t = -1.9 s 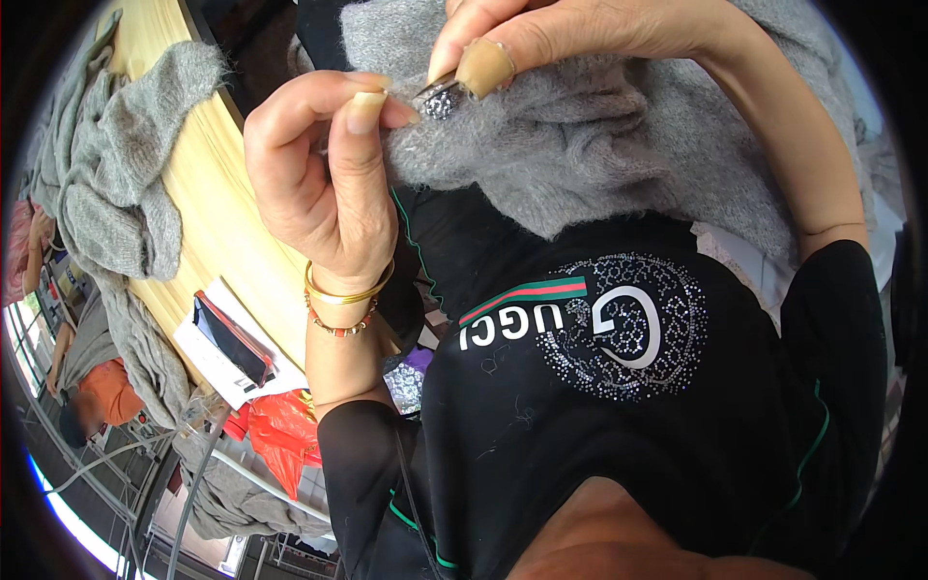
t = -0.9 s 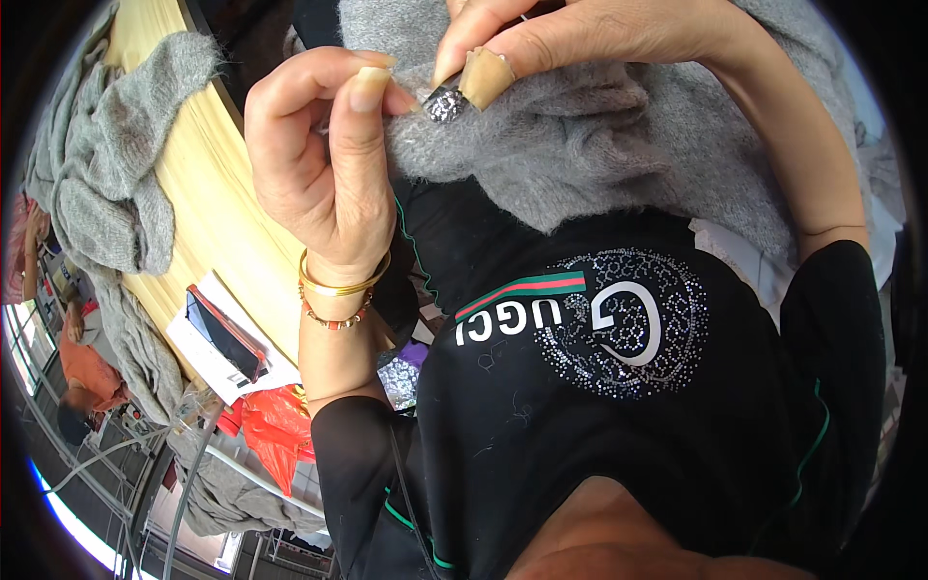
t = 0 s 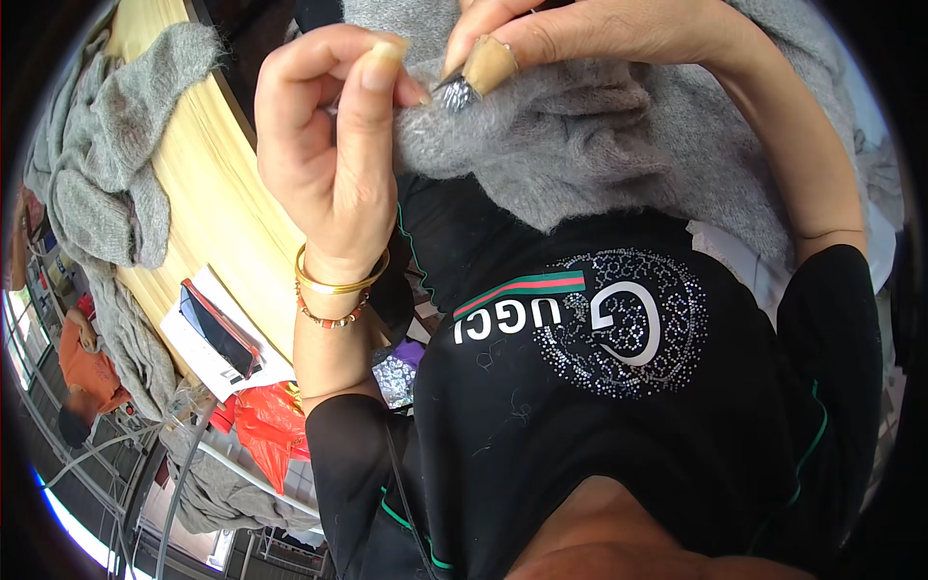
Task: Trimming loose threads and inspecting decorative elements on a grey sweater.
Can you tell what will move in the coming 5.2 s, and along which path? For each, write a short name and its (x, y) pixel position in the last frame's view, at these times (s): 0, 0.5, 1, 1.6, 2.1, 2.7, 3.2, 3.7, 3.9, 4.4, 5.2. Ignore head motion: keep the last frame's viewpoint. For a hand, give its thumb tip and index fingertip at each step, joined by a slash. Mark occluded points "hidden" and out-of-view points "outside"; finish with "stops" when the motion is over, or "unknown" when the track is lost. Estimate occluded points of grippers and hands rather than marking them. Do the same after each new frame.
grey knit sweater with rhinestone buttons: (566, 123) (550, 125) (557, 101) (555, 99) (543, 105) (542, 119) (549, 122) (559, 129) (560, 135) (567, 143) (543, 135)
dark metal thread snips: (457, 74) (489, 25) outside outside outside (444, 36) (454, 44) (469, 69) (475, 79) (482, 83) (488, 17)
left hand: (367, 63)/(360, 41) (271, 52)/(342, 4) (334, 54)/(344, 1) (366, 63)/(367, 30) (332, 53)/(325, 32) (365, 61)/(344, 40) (371, 65)/(357, 42) (398, 66)/(385, 47) (417, 71)/(399, 55) (426, 85)/(407, 61) (326, 40)/(358, 26)
right hand: (506, 71)/(466, 74) (467, 84)/(427, 46) (482, 18)/(455, 9) (495, 27)/(457, 10) (480, 43)/(448, 18) (499, 94)/(418, 50) (502, 110)/(410, 70) (503, 81)/(457, 87) (502, 85)/(460, 96) (503, 88)/(469, 98) (492, 94)/(486, 83)

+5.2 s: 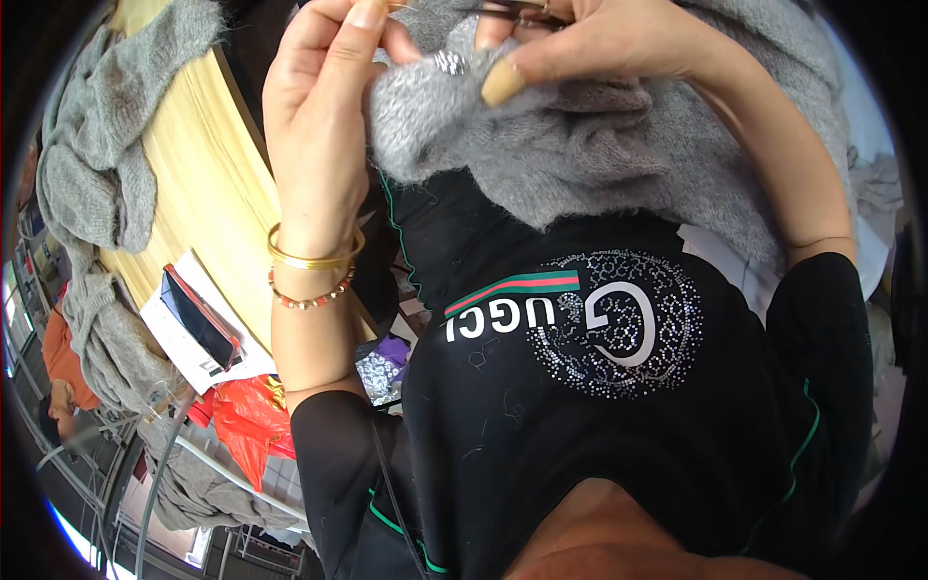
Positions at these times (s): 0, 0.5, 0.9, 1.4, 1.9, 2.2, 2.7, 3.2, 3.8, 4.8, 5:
grey knit sweater with rhinestone buttons: (551, 128) (571, 93) (585, 91) (584, 92) (588, 91) (581, 93) (574, 97) (567, 99) (571, 119) (583, 124) (581, 124)
dark metal thread snips: (508, 9) hidden hidden hidden hidden hidden hidden outside (483, 35) (502, 5) (507, 7)
left hand: (342, 17)/(373, 7) (365, 16)/(415, 2) (447, 66)/outside (424, 47)/(436, 0) (421, 48)/(430, 2) (428, 50)/(439, 12) (400, 26)/(402, 13) (380, 28)/(374, 15) (374, 36)/(365, 9) (399, 24)/(406, 2) (368, 19)/(408, 2)
right hand: (506, 83)/(498, 73) outside outside outside outside outside (659, 20)/(623, 4) (531, 13)/outside (517, 75)/(445, 28) (463, 89)/(475, 56) (471, 82)/(488, 58)

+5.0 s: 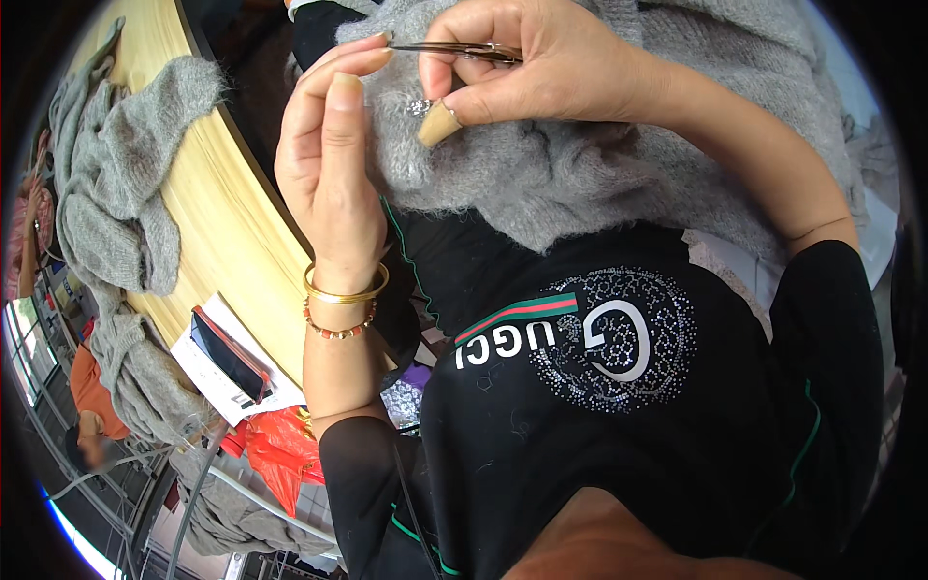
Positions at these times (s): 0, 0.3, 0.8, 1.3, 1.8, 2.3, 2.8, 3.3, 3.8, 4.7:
grey knit sweater with rhinestone buttons: (551, 152) (545, 151) (534, 156) (534, 155) (530, 158) (526, 164) (517, 156) (524, 154) (522, 159) (562, 157)
dark metal thread snips: (464, 51) (473, 42) (472, 42) (473, 41) (471, 45) (465, 48) (459, 43) (461, 72) (457, 79) (447, 88)
left hand: (341, 84)/(375, 60) (370, 90)/(395, 71) (376, 90)/(386, 73) (302, 88)/(321, 72) (383, 111)/(379, 88) (377, 91)/(384, 73) (358, 89)/(360, 75) (370, 87)/(369, 75) (372, 89)/(374, 76) (362, 90)/(364, 78)
right hand: (443, 129)/(455, 104) (451, 118)/(460, 95) (452, 120)/(461, 95) (458, 123)/(468, 98) (457, 124)/(466, 99) (456, 125)/(461, 104) (448, 81)/(429, 67) (475, 116)/(416, 79) (476, 121)/(419, 86) (469, 97)/(423, 83)

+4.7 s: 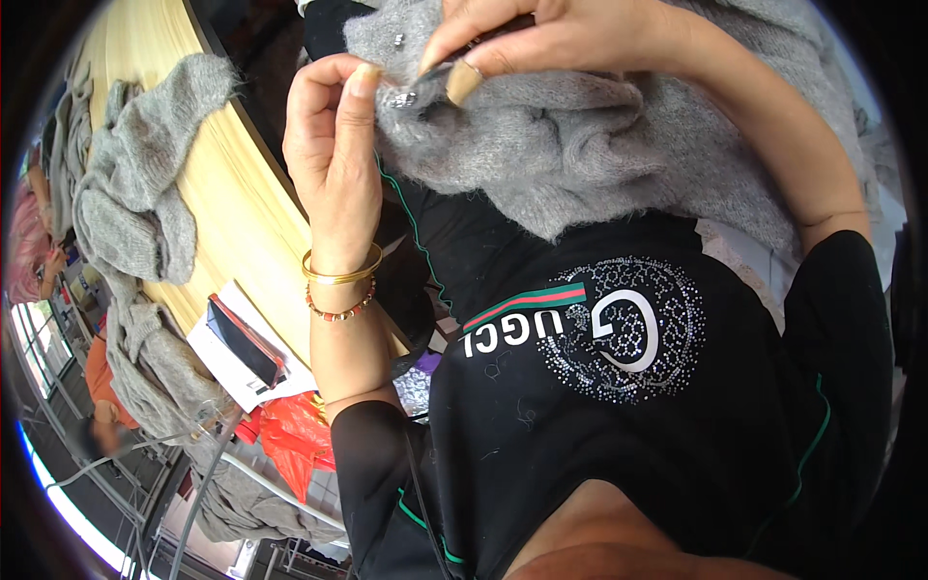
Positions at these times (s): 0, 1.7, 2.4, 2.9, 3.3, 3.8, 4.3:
grey knit sweater with rhinestone buttons: (554, 133) (104, 129) (86, 196) stops
grey knit sweater with rhinestone buttons: hidden (788, 144) (829, 179) (850, 160) (629, 111) (802, 168) (822, 184)
left hand: (367, 78)/(369, 66) (77, 195)/(72, 211) (773, 68)/outside unknown

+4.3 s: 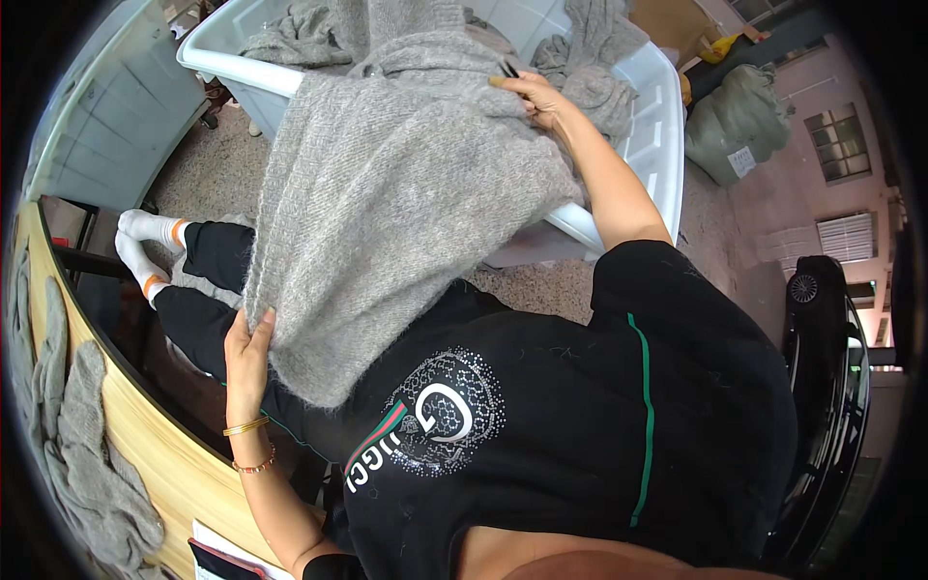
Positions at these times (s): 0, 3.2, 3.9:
grey knit sweater with rhinestone buttons: (406, 188) (285, 336) (313, 309)
left hand: (267, 313)/(267, 297) (142, 498)/(134, 465) (208, 360)/(193, 339)
right hand: (497, 80)/(496, 80) (192, 197)/(194, 210) (226, 191)/(236, 206)

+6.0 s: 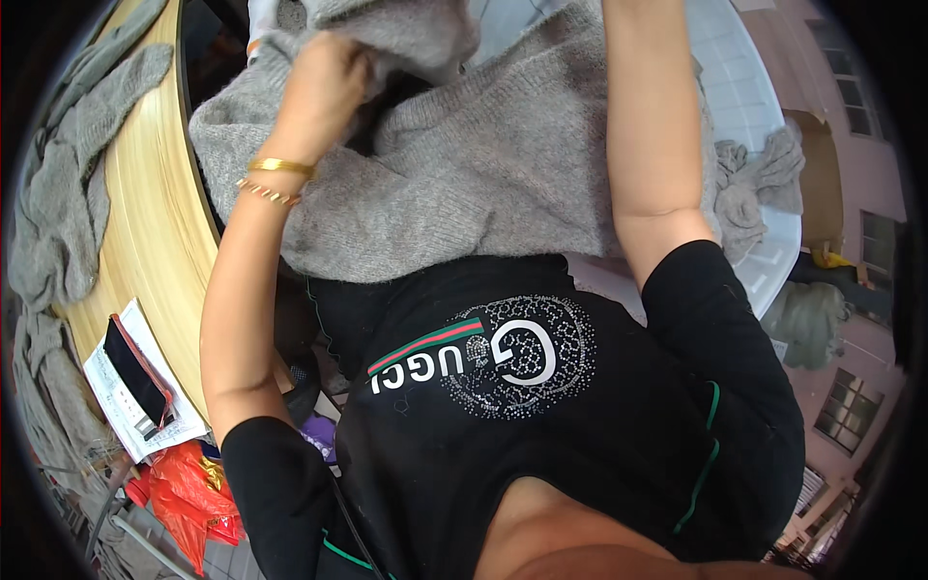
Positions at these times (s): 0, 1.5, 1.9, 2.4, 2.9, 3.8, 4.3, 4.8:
grey knit sweater with rhinestone buttons: (464, 159) (453, 226) (445, 216) (444, 224) (438, 222) (439, 224) (443, 222) (448, 221)
dark metal thread snips: hidden (401, 215) (410, 226) (395, 231) (378, 251) (354, 268) (352, 258) (354, 254)
left hand: (355, 63)/(358, 63) (315, 231)/(315, 223) (327, 271)/(305, 236) (330, 288)/(306, 248) (320, 293)/(299, 262) (318, 294)/(314, 290) (337, 288)/(332, 283) (340, 291)/(332, 285)

